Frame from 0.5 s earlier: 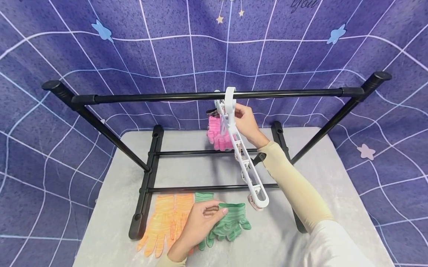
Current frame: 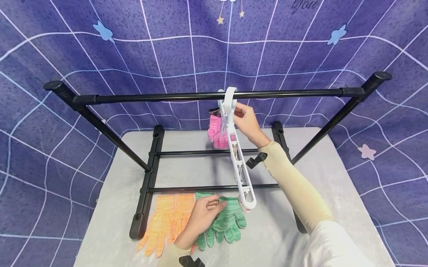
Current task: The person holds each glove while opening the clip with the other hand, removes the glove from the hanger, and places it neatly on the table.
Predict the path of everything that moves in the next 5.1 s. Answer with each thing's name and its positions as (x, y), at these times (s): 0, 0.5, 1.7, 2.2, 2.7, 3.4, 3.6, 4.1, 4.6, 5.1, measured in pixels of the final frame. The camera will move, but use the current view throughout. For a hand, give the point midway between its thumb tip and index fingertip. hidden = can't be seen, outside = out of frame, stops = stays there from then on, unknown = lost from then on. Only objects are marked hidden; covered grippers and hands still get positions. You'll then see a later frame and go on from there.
left hand: (222, 202) (220, 197) (217, 197) (215, 197) (213, 199) (211, 199) (210, 195) (207, 186) (203, 173) (202, 155)

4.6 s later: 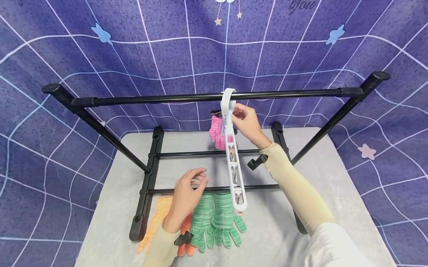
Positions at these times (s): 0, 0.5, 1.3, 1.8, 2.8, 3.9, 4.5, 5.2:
pink knit glove: (217, 132) (217, 132) (217, 132) (219, 133) (220, 137) (220, 139) (220, 140) (221, 143)
left hand: (202, 174) (201, 156) (205, 129) (210, 122) (213, 123) (214, 126) (214, 127) (214, 131)

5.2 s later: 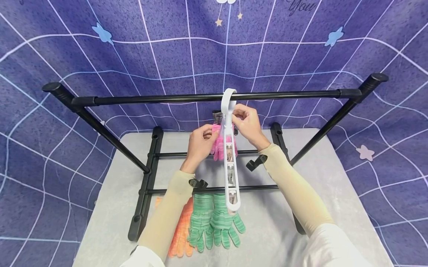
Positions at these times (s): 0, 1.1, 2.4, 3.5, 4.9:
pink knit glove: (221, 143) (220, 151) (221, 166) (235, 181) (237, 195)
left hand: (214, 130) (214, 138) (215, 154) (217, 171) (223, 183)
right hand: (225, 115) (225, 116) (225, 115) (227, 113) (235, 108)

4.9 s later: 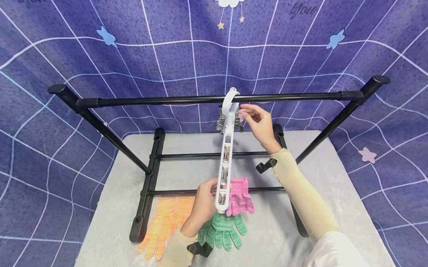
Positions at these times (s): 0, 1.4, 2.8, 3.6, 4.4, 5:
pink knit glove: (239, 197) (245, 215) (253, 221) stops
left hand: (225, 185) (234, 195) (240, 211) (239, 207) stops
right hand: (237, 110) (223, 104) (225, 107) stops

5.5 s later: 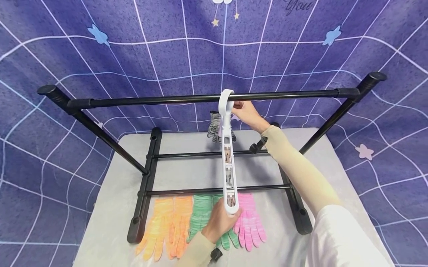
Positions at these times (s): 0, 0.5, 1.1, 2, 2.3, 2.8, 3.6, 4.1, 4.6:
left hand: (235, 205) (234, 205) (229, 202) (210, 183) (204, 175) (197, 158) (202, 132) (203, 118) (210, 114)

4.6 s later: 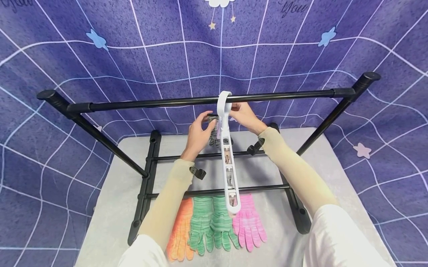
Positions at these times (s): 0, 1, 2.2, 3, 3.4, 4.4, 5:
gray and black knit glove: (215, 132) (216, 134) (216, 135) (216, 139) (216, 141) (219, 159) (232, 170)
left hand: (209, 115) (212, 118) (211, 118) (211, 120) (212, 123) (215, 140) (216, 154)

